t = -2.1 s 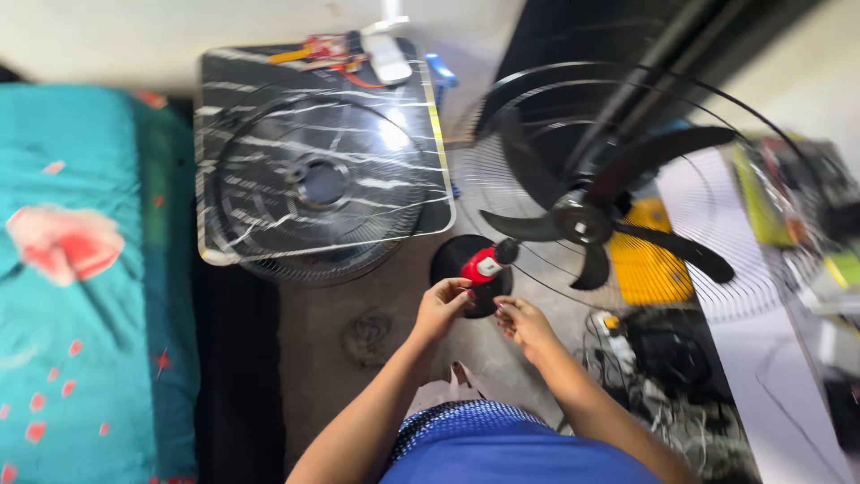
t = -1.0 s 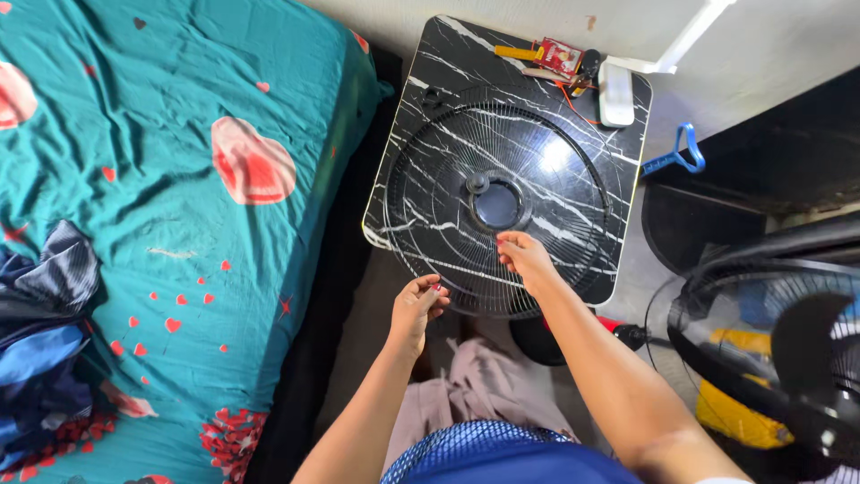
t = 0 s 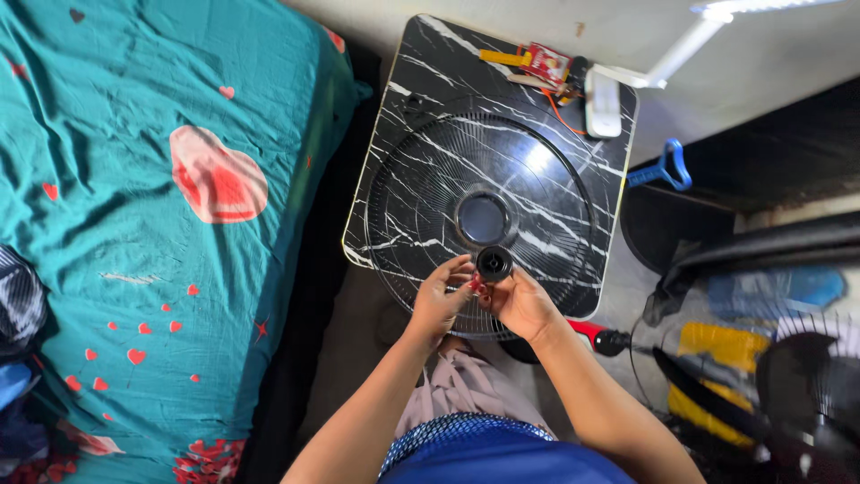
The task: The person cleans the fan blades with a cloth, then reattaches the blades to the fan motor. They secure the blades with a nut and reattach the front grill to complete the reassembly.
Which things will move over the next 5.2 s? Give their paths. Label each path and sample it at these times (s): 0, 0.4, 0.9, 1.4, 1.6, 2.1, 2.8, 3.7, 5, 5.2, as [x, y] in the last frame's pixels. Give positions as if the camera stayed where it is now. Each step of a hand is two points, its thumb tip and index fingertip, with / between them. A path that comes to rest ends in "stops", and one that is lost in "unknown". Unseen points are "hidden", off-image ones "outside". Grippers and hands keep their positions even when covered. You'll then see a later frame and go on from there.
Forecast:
black round fan blade nut: [493, 263] [515, 351] [640, 463] outside outside outside outside outside outside [804, 481]
left hand: [476, 283]/[470, 258] [504, 340]/[509, 331] [596, 442]/[604, 428] outside outside outside outside outside/[663, 478] outside/[771, 462] outside/[780, 456]
right hand: [512, 259]/[484, 264] [534, 346]/[515, 338] [649, 472]/[632, 443] outside outside outside outside outside outside outside

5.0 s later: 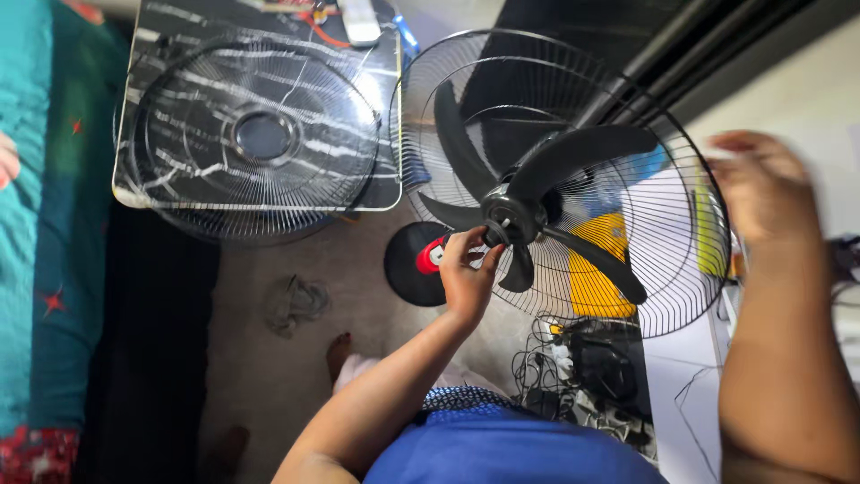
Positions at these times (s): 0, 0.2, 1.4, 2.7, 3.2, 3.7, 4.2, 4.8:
black round fan blade nut: [494, 234] [498, 226] [491, 228] [492, 223] [504, 220] [505, 213] [501, 201] [505, 201]
left hand: [502, 246]/[485, 228] [507, 242]/[489, 220] [490, 248]/[479, 227] [487, 238]/[477, 220] [507, 236]/[500, 220] [507, 227]/[498, 215] [508, 214]/[498, 202] [513, 217]/[492, 200]
right hand: [728, 153]/[727, 140] [628, 154]/[627, 136] [549, 186]/[563, 157] [566, 184]/[580, 149] [563, 183]/[577, 151] unknown

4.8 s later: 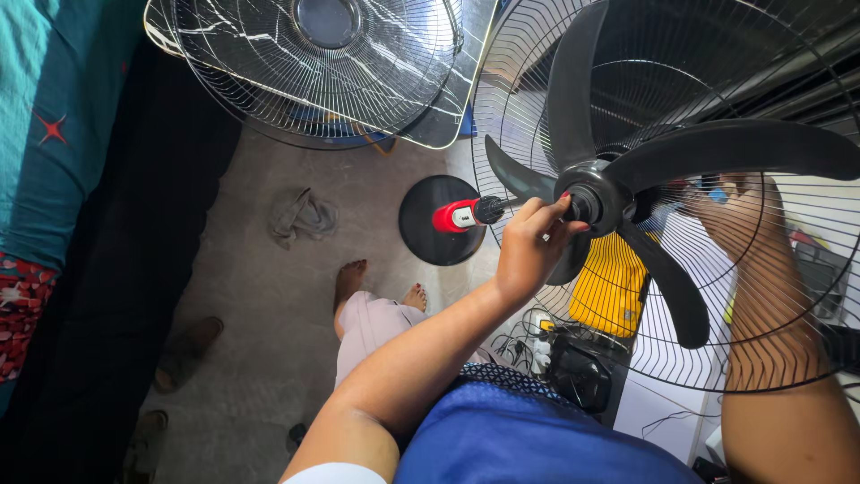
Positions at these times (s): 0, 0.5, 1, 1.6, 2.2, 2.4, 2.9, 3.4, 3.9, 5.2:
black round fan blade nut: [582, 204] [580, 203] [580, 202] [579, 213] [576, 216] [578, 211] [583, 215] [584, 215] [569, 223] [572, 220]
left hand: [582, 226]/[568, 197] [575, 221]/[572, 198] [583, 222]/[568, 198] [593, 231]/[568, 207] [572, 232]/[558, 224] [580, 228]/[554, 223] [585, 234]/[564, 219] [590, 233]/[565, 217] [578, 242]/[547, 227] [581, 236]/[556, 229]

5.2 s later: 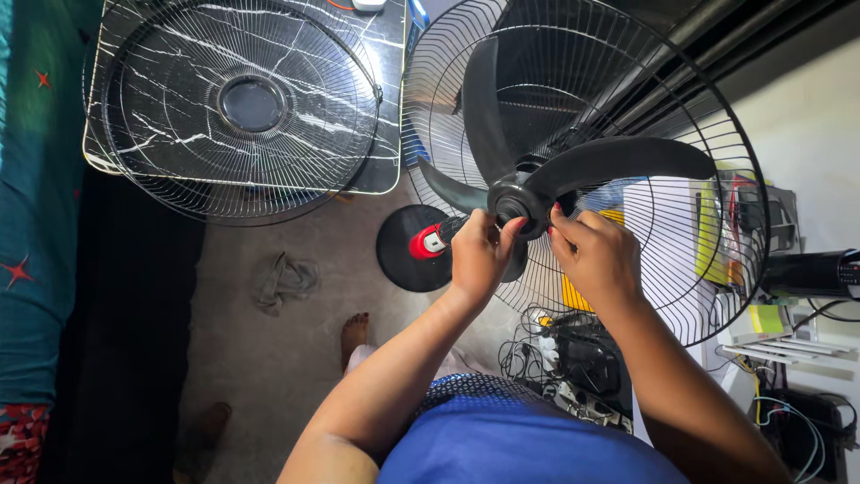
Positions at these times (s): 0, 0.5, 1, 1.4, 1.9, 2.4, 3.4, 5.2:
left hand: [523, 224]/[500, 223] [517, 227]/[497, 221] [517, 230]/[498, 217] [514, 237]/[500, 214] [515, 241]/[489, 210] [526, 245]/[512, 244] [510, 235]/[496, 215] [523, 213]/[497, 207]
right hand: [553, 230]/[551, 211] [550, 233]/[550, 213] [552, 234]/[552, 215] [552, 234]/[552, 214] [549, 235]/[549, 215] [548, 232]/[548, 214] [548, 235]/[547, 218] [634, 79]/[612, 75]

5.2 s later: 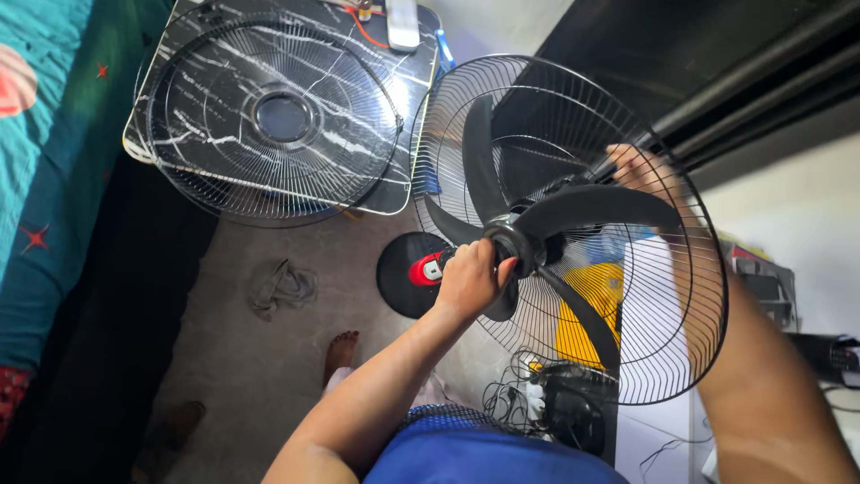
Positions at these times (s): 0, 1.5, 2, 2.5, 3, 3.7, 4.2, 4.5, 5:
right hand: [631, 156]/[612, 149] [516, 285]/[544, 257] [516, 281]/[543, 258] [516, 283]/[542, 259] [510, 291]/[541, 266] [749, 319]/[764, 297] [516, 277]/[533, 265] stops

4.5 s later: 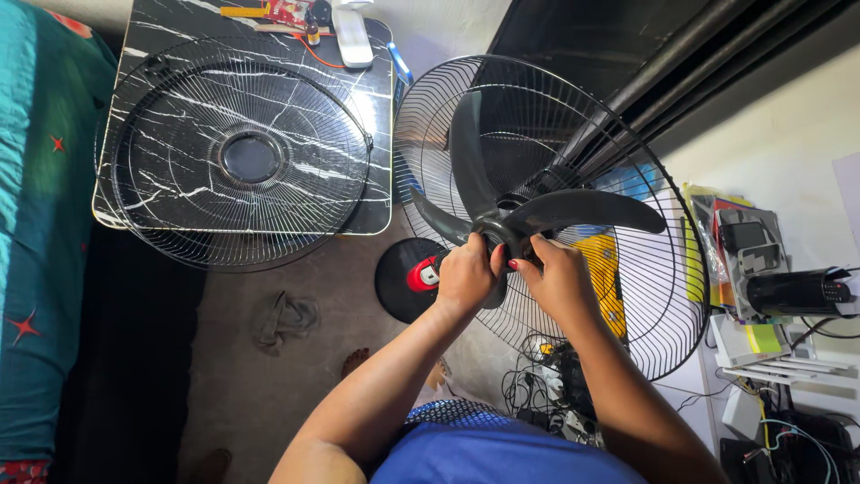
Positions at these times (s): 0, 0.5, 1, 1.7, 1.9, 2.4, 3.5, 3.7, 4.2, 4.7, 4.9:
black round fan blade nut: [488, 239] [487, 237] [485, 237] [487, 242] [489, 242] [490, 242] [497, 264] stops
left hand: [502, 247]/[479, 245] [499, 242]/[480, 249] [497, 238]/[481, 250] [500, 247]/[481, 254] [500, 247]/[481, 255] [499, 244]/[481, 257] [436, 289]/[417, 297] [410, 315]/[391, 322] [402, 344]/[384, 350] [381, 383]/[366, 389] [361, 366]/[343, 373]
right hand: [513, 263]/[528, 244] [513, 261]/[527, 246] [511, 260]/[527, 245] [511, 263]/[527, 241] [511, 263]/[528, 245] [512, 262]/[528, 251] [517, 285]/[529, 281] [512, 287]/[522, 283] [496, 323]/[529, 300] [480, 352]/[520, 318] [471, 350]/[503, 324]

